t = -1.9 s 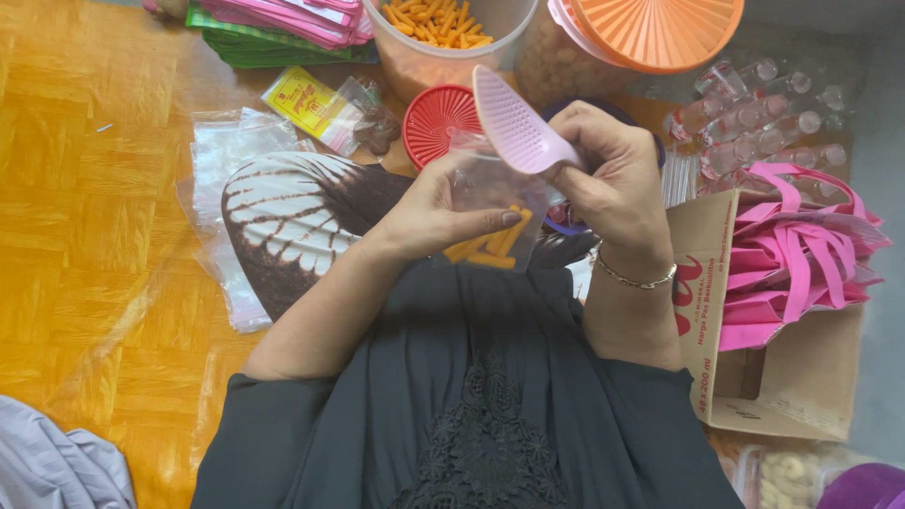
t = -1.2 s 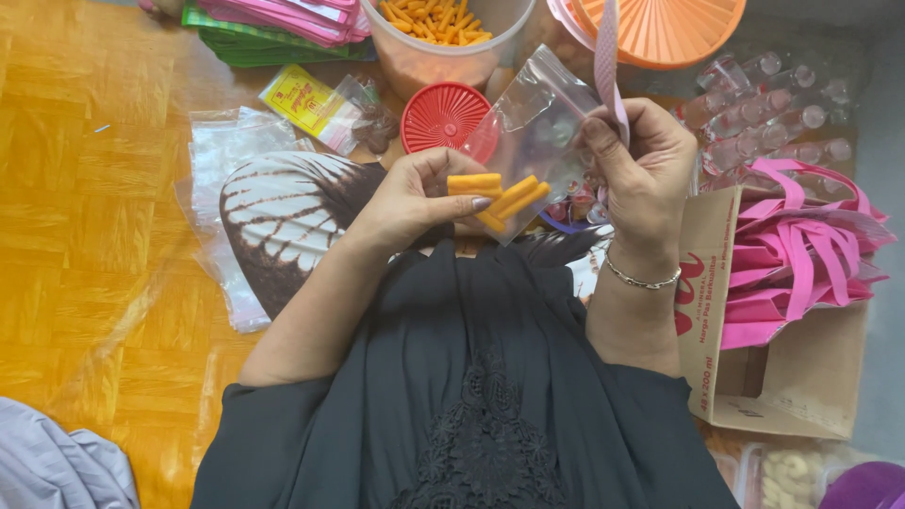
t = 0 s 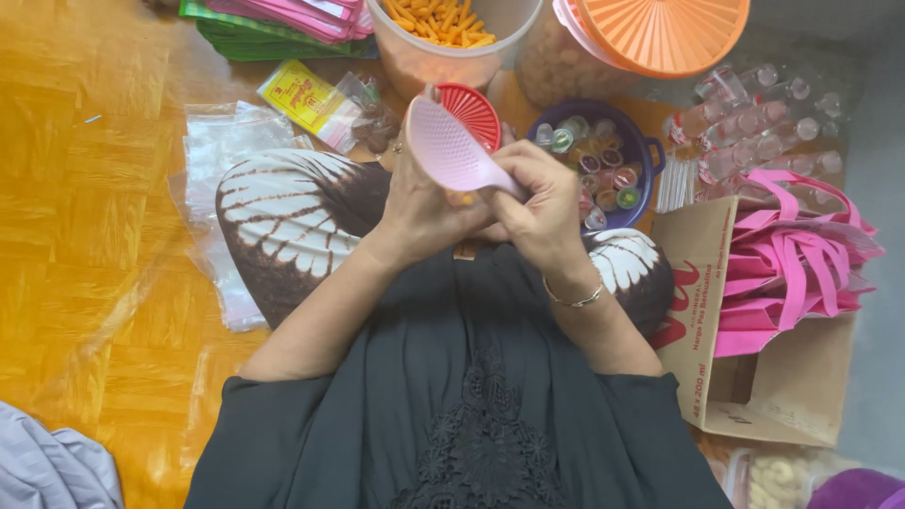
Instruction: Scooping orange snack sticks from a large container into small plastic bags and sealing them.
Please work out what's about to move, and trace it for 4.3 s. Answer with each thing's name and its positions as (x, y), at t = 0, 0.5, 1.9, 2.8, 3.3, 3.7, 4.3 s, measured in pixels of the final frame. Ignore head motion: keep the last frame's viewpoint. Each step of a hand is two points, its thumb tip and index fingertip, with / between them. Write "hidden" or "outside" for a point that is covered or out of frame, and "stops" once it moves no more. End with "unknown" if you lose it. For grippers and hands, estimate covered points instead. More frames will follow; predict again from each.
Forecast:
pink perforated plastic spoon: (464, 158) (475, 136) outside (425, 43) (415, 20) outside outside
small clear zip bag of snack sticks: (460, 198) (444, 158) (359, 111) (365, 110) (359, 110) (351, 88) (374, 31)
left hand: (513, 206)/(437, 97) (469, 179)/(424, 115) (384, 134)/(340, 71) (387, 132)/(352, 75) (383, 131)/(347, 77) (378, 110)/(339, 53) (388, 50)/(350, 1)
right hand: (476, 180)/(474, 179) (482, 156)/(473, 125) outside (453, 26)/(443, 33) (443, 11)/(438, 19) outside outside

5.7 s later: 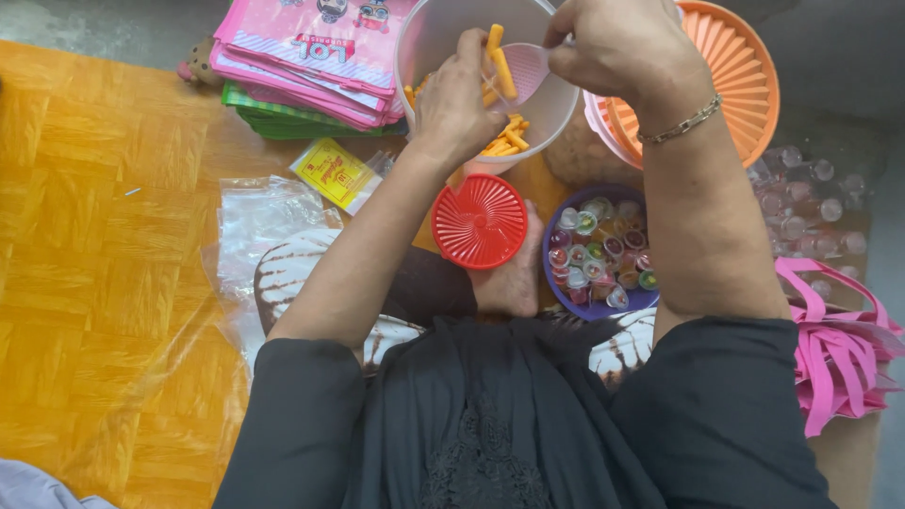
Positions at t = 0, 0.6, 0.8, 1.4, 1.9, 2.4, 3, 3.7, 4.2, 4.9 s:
pink perforated plastic spoon: (526, 66) (559, 25) (610, 16) (526, 33) (564, 7) (540, 67) (575, 142) (707, 187) (635, 211) (635, 229)
small clear zip bag of snack sticks: (495, 88) (514, 56) (516, 51) (511, 76) (517, 72) (514, 124) (513, 135) (585, 186) (575, 214) (574, 259)
left hand: (499, 114)/(481, 44) (536, 70)/outside (523, 73)/outside (541, 65)/(521, 49) (508, 108)/(480, 29) (513, 180)/(524, 130) (527, 162)/(531, 125) (565, 227)/(579, 176) (568, 229)/(584, 199) (554, 281)/(588, 220)
right hand: (568, 59)/(561, 48) (619, 33)/outside (645, 22)/(649, 13) (529, 76)/(542, 38) (565, 36)/(562, 1) (546, 110)/(556, 72) (556, 201)/(568, 120) (636, 223)/(634, 195) (589, 258)/(599, 219) (586, 260)/(601, 246)

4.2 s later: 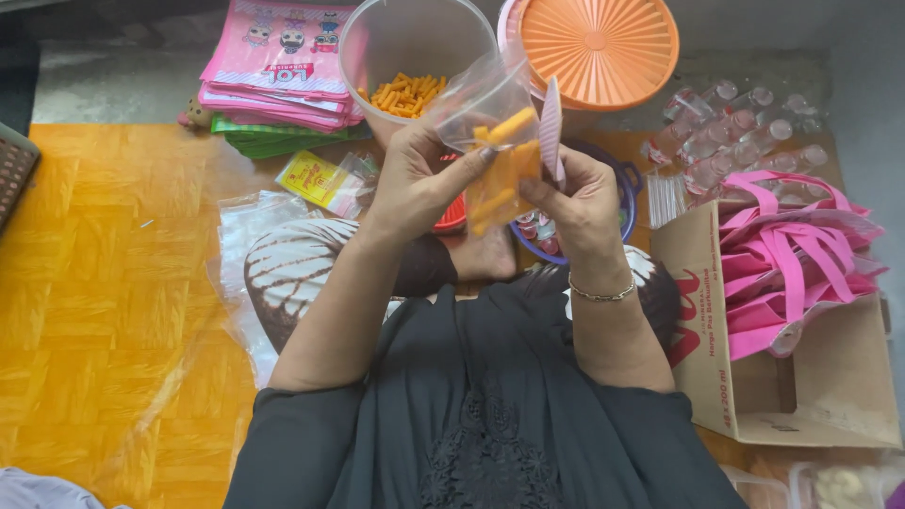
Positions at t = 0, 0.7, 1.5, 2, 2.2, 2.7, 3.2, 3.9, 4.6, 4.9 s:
pink perforated plastic spoon: (552, 139) (550, 152) (547, 152) (591, 158) (494, 228) (478, 206) (435, 219) (427, 77) (438, 130) (433, 144)
small clear zip bag of snack sticks: (493, 148) (501, 189) (488, 201) (470, 237) (453, 263) (462, 227) (429, 184) (377, 181) (358, 175) (364, 175)
left hand: (485, 159)/(490, 129) (485, 211)/(500, 148) (477, 184)/(481, 165) (487, 230)/(475, 207) (488, 238)/(473, 210) (487, 244)/(456, 160) (460, 224)/(421, 175) (394, 203)/(357, 158) (381, 193)/(339, 157) (390, 193)/(348, 159)
right hand: (522, 190)/(524, 154) (513, 189)/(525, 175) (524, 189)/(522, 180) (533, 198)/(540, 172) (488, 239)/(492, 214) (485, 220)/(496, 221) (449, 230)/(440, 195) (451, 88)/(451, 87) (462, 116)/(465, 121) (456, 133)/(454, 139)

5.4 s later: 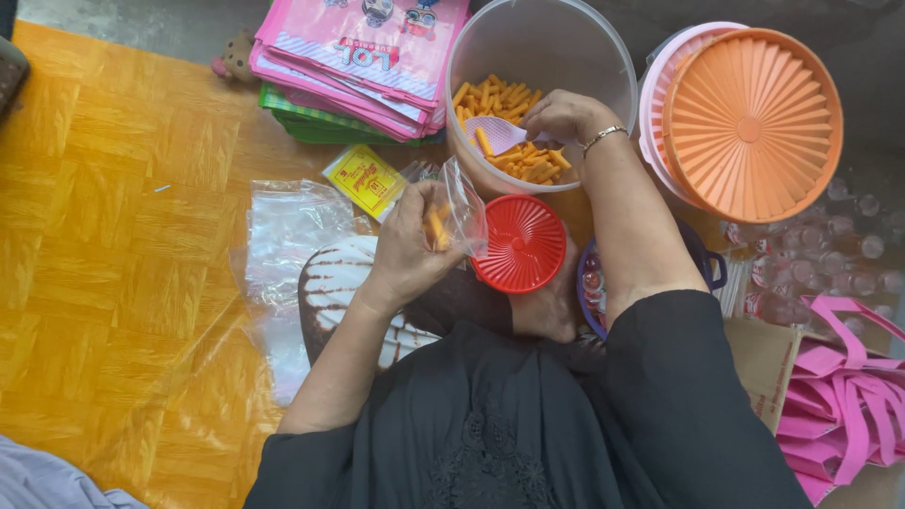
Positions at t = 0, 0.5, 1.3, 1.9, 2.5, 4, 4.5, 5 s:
pink perforated plastic spoon: (502, 134) (516, 105) (494, 134) (498, 134) (525, 67) (625, 58) (642, 10) outside
small clear zip bag of snack sticks: (455, 212) (448, 206) (452, 208) (456, 209) (453, 184) (579, 71) (576, 47) (577, 41)
left hand: (478, 246)/(440, 189) (474, 236)/(438, 183) (473, 242)/(446, 188) (475, 244)/(448, 192) (481, 214)/(439, 164) (579, 118)/(562, 26) (583, 90)/(550, 8) (594, 87)/(546, 3)
right hand: (533, 137)/(521, 131) (544, 116)/(541, 110) (525, 138)/(514, 139) (523, 133)/(518, 137) (560, 74)/(546, 82) (690, 55)/(670, 42) (698, 17)/(696, 2) outside/(803, 8)

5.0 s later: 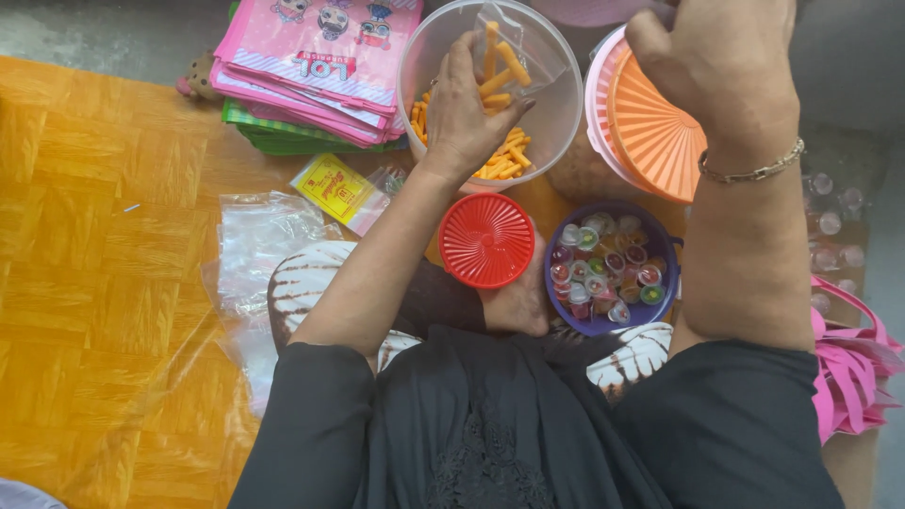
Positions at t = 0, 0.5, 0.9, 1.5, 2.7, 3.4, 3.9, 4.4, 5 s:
pink perforated plastic spoon: (594, 10) (573, 23) (617, 54) (621, 205) (658, 276) (610, 270) (659, 258) (626, 244) (635, 242)
small clear zip bag of snack sticks: (509, 64) (513, 89) (534, 134) (547, 210) (568, 326) (541, 334) (547, 307) (557, 275) (545, 278)
left hand: (531, 103)/(478, 34) (537, 138)/(501, 56) (516, 207)/(515, 117) (536, 255)/(529, 201) (589, 343)/(591, 318) (559, 314)/(561, 301) (537, 275)/(541, 265) (551, 323)/(548, 277) (535, 321)/(528, 278)
right hand: (656, 9)/(679, 20) (554, 61)/(558, 54) (597, 100)/(607, 103) (569, 261)/(584, 225) (618, 314)/(618, 288) (580, 309)/(589, 310) (613, 293)/(609, 277) (582, 290)/(590, 268) (587, 274)/(588, 274)

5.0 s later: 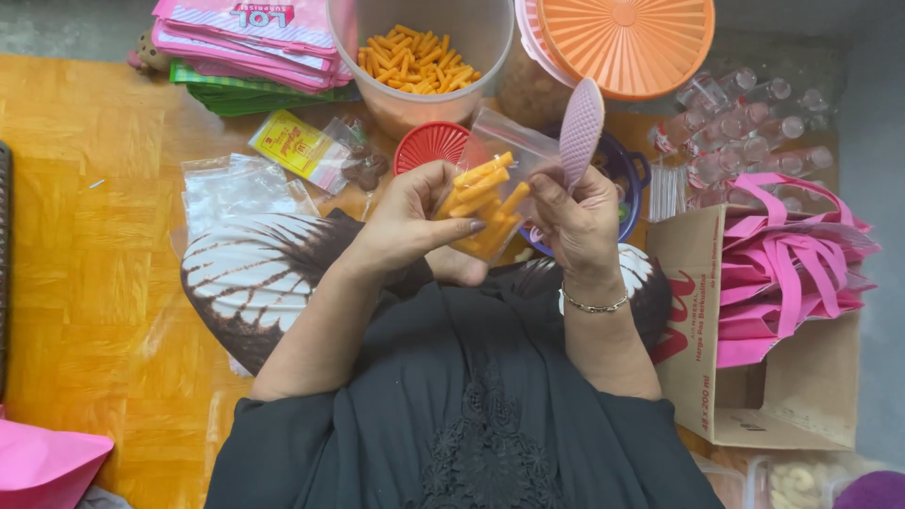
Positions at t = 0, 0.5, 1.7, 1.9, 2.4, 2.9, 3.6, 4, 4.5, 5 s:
pink perforated plastic spoon: (580, 139) (518, 133) (425, 27) (422, 57) (427, 89) (418, 106) (405, 78) (408, 40) (439, 21) (463, 37)
small clear zip bag of snack sticks: (495, 188) (461, 195) (349, 150) (327, 151) (329, 143) (338, 149) (335, 130) (335, 97) (362, 72) (409, 61)
left hand: (487, 229)/(478, 190) (452, 215)/(455, 191) (370, 177)/(320, 114) (355, 174)/(302, 117) (352, 169)/(307, 112) (360, 172)/(319, 117) (357, 154)/(322, 102) (358, 121)/(321, 71) (378, 104)/(341, 54) (408, 103)/(385, 45)
right hand: (537, 179)/(539, 180) (489, 178)/(515, 149) (467, 55)/(455, 35) (455, 60)/(447, 60) (451, 76)/(458, 78) (450, 102)/(430, 100) (432, 69)/(420, 71) (447, 37)/(430, 36) (494, 7)/(471, 6) (506, 14)/(488, 18)

